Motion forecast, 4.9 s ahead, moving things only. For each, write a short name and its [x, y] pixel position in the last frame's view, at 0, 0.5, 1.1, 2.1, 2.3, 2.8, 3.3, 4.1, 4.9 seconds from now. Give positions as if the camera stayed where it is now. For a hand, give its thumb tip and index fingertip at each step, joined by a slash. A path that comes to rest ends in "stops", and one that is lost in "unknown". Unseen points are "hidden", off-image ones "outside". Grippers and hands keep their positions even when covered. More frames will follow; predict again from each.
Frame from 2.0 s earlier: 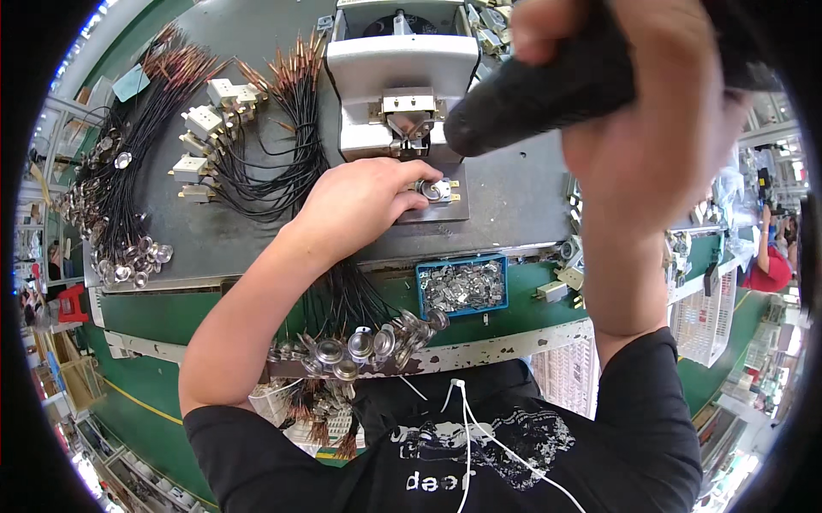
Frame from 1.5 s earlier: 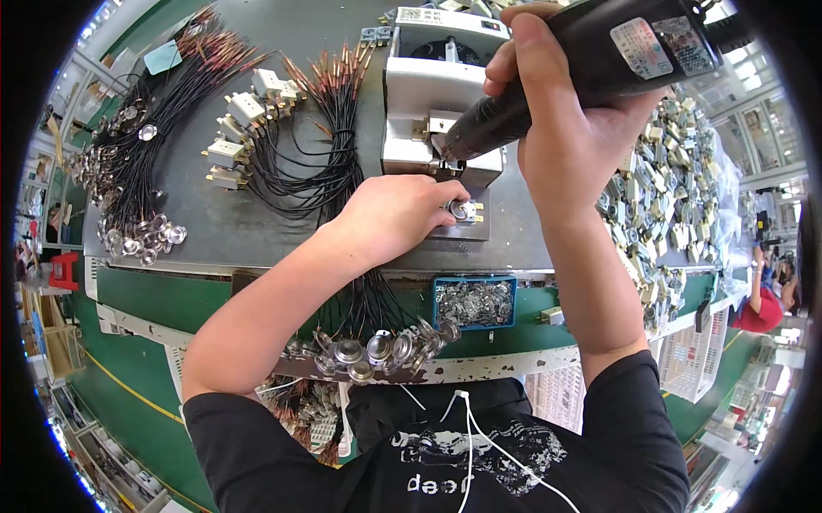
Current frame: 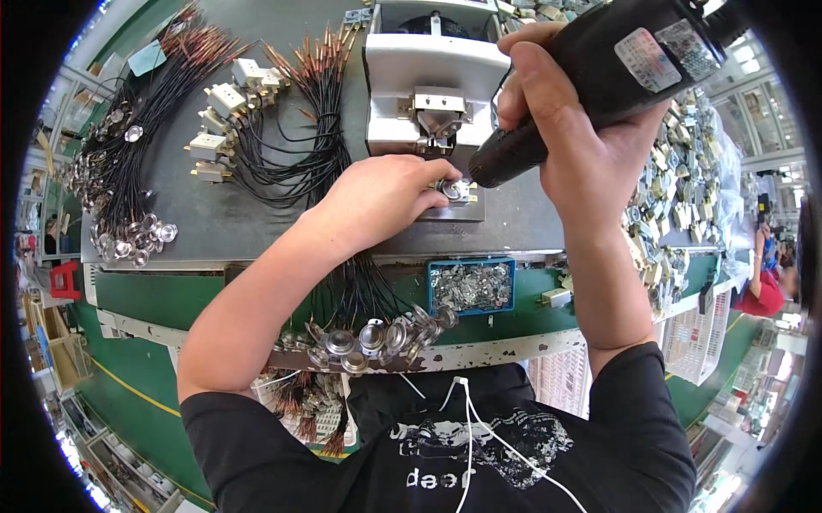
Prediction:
black electric screwdriver: [604, 80] [598, 89] [625, 106] [611, 104] [612, 103] [588, 93] [569, 87] [609, 112] [566, 29]
left hand: [441, 203]/[443, 177] [442, 204]/[447, 179] [453, 204]/[446, 182] [453, 201]/[436, 194] [451, 205]/[438, 189] [448, 203]/[447, 182] [447, 203]/[447, 179] [456, 279]/[462, 272] [466, 293]/[469, 281]
right hand: [523, 50]/[521, 36] [516, 68]/[523, 59] [581, 69]/[683, 16] [513, 74]/outside [540, 79]/[666, 1] [519, 72]/[537, 36] [485, 86]/[505, 72] [545, 78]/[563, 63] outside

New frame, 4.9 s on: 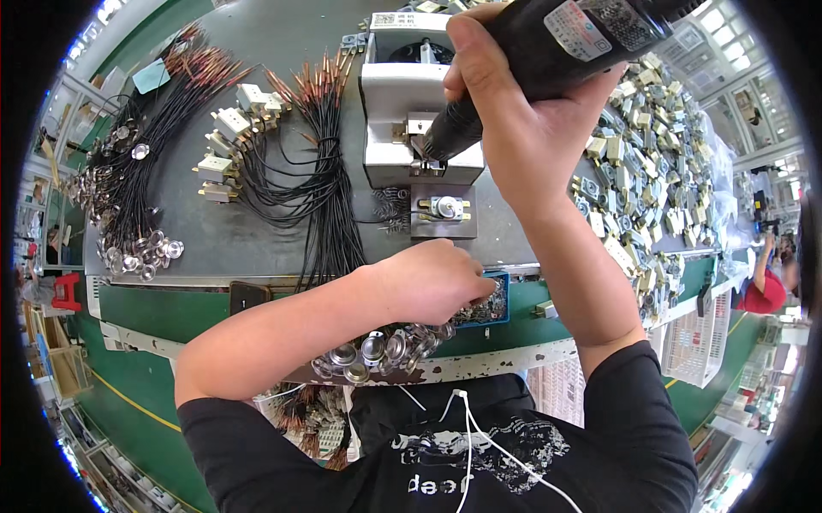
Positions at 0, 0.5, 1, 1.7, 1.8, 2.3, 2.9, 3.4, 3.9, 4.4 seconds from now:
black electric screwdriver: [539, 54] [551, 71] [601, 107] [504, 105] [498, 102] [635, 75] [540, 48] [522, 40] [546, 46] [467, 41]
left hand: [463, 307]/[465, 295] [465, 302]/[468, 296] [422, 226]/[424, 216] [419, 226]/[418, 218] [419, 226]/[420, 217] [420, 224]/[421, 219] [424, 224]/[424, 216] [427, 225]/[425, 216] [428, 226]/[427, 218] [418, 223]/[420, 218]
right hand: [443, 28]/outside [466, 55]/[474, 38] [511, 86]/[519, 68] [417, 116]/[511, 32] [418, 96]/[504, 21] [497, 74]/[543, 13] [492, 66]/[536, 42] [455, 85]/[495, 67] [445, 67]/[488, 36] [406, 6]/outside

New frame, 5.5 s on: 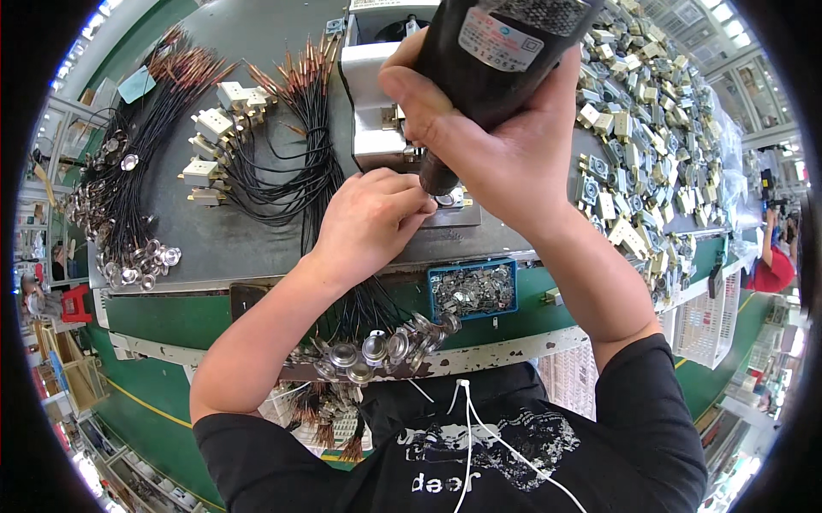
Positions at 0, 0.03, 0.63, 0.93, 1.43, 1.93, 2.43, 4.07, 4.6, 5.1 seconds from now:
black electric screwdriver: [482, 67] [468, 70] [487, 67] [623, 16] [549, 22] [438, 8] [447, 24] [470, 97] [590, 81] [577, 54]
cream thermostat with wired metal cap: [448, 198] [443, 199] [449, 198] [451, 196] [453, 195] [452, 196] [449, 197] hidden [442, 216] [198, 182]
left hand: [423, 216]/[422, 209] [420, 216]/[418, 209] [420, 217]/[420, 210] [424, 212]/[425, 207] [426, 211]/[425, 206] [421, 212]/[422, 206] [422, 212]/[423, 206] [433, 206]/[413, 190] [419, 229]/[438, 205] [182, 187]/[168, 166]
right hand: [387, 96]/[469, 1] [386, 96]/outside [396, 78]/outside outside outside [330, 2]/outside [359, 7]/outside [375, 166]/outside [577, 47]/[641, 10] [589, 178]/[596, 154]

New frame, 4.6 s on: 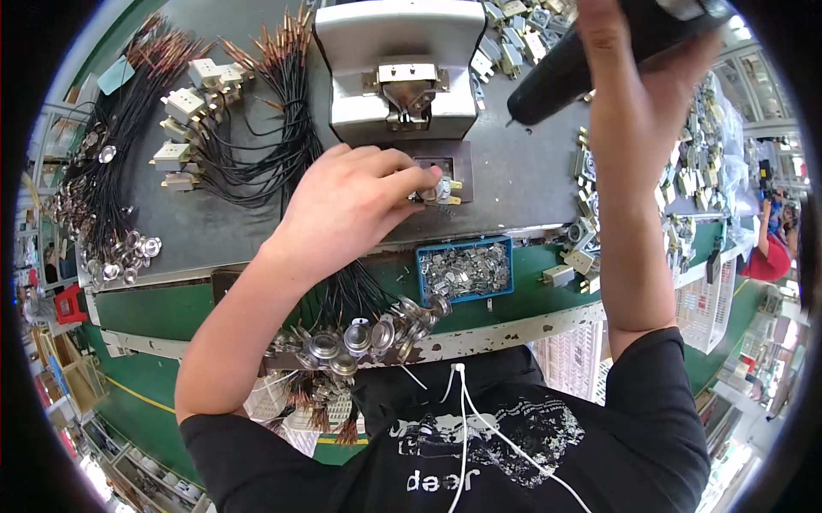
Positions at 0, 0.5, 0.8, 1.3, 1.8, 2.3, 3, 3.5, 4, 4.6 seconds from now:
black electric screwdriver: [610, 45] [596, 15] stops
cream thermostat with wired metal cap: [437, 190] [176, 161] [181, 179] stops
thermostat body with brass tabs: hidden hidden [586, 157] [521, 182] [429, 174] [442, 167] stops
metal sensor cap on black wire: hidden hidden hidden hidden hidden hidden [423, 295] [453, 280] [463, 257] hidden
metal sensor cap on black wire: hidden hidden hidden hidden hidden hidden [466, 298] [482, 281] [493, 251] hidden
left hand: [412, 204]/[433, 177] [159, 168]/[145, 147] [316, 181]/[319, 156] [441, 228]/[451, 213] [288, 152]/[286, 129] [290, 191]/[292, 168] [337, 271]/[359, 244] [324, 276]/[334, 268] [326, 283]/[339, 268] [350, 273]/[355, 254]
right hand: [595, 8]/outside [594, 156]/[601, 131] [586, 169]/[573, 129] [509, 210]/[515, 130] [445, 189]/[437, 173] [412, 239]/[408, 224] [385, 252]/[390, 248] [403, 231]/[385, 215] [400, 210]/[384, 211] [396, 267]/[359, 222]

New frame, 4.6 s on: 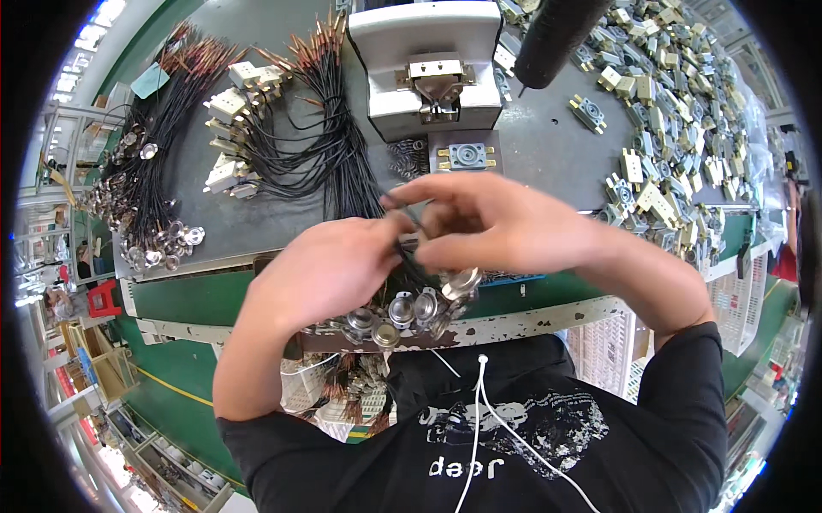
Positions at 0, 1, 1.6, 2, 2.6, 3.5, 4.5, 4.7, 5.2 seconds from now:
black electric screwdriver: [565, 19] [565, 19] [565, 19] [565, 19] [565, 19] [565, 19] [607, 4] outside outside
metal sensor cap on black wire: hidden [528, 219] [532, 197] [497, 189] [490, 194] [465, 164] [471, 159] stops
left hand: [386, 257]/[391, 240] [465, 163]/[459, 153] [463, 207]/[464, 185] [425, 197]/[431, 184] [430, 205]/[439, 189] [450, 200]/[473, 153] [457, 174]/[464, 146] stops
right hand: [428, 247]/[393, 208] [513, 239]/[501, 188] [522, 216]/[512, 171] [504, 180]/[474, 172] [491, 178]/[473, 177] [563, 127]/[552, 72] outside outside outside

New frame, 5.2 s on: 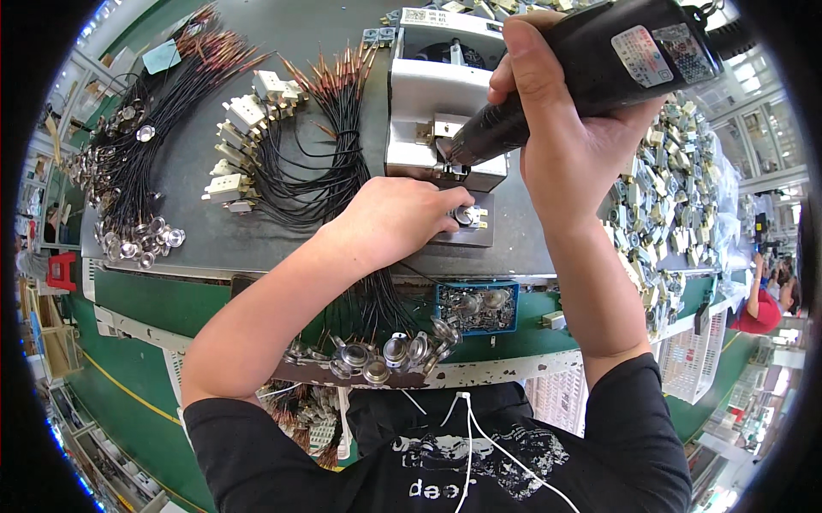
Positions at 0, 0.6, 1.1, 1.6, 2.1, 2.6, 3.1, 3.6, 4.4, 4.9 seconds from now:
black electric screwdriver: [591, 71] [571, 58] [618, 100] [595, 73] [590, 80] [561, 56] [611, 133] [613, 151] [581, 147] [645, 170]
left hand: [451, 229]/[459, 203] [455, 228]/[465, 202] [451, 230]/[462, 199] [455, 228]/[466, 201] [451, 230]/[461, 204] [451, 232]/[464, 204] [449, 226]/[459, 200] [450, 225]/[458, 201] [447, 221]/[457, 198] [476, 277]/[488, 262]
right hand: [504, 42]/[528, 31] [513, 53]/[559, 18] [531, 54]/[555, 40] [554, 70]/[587, 46] [490, 29]/[661, 42] [486, 64]/[521, 24] [552, 110]/[545, 98] [541, 131]/[550, 117] [486, 143]/[512, 123] [625, 121]/[630, 98]

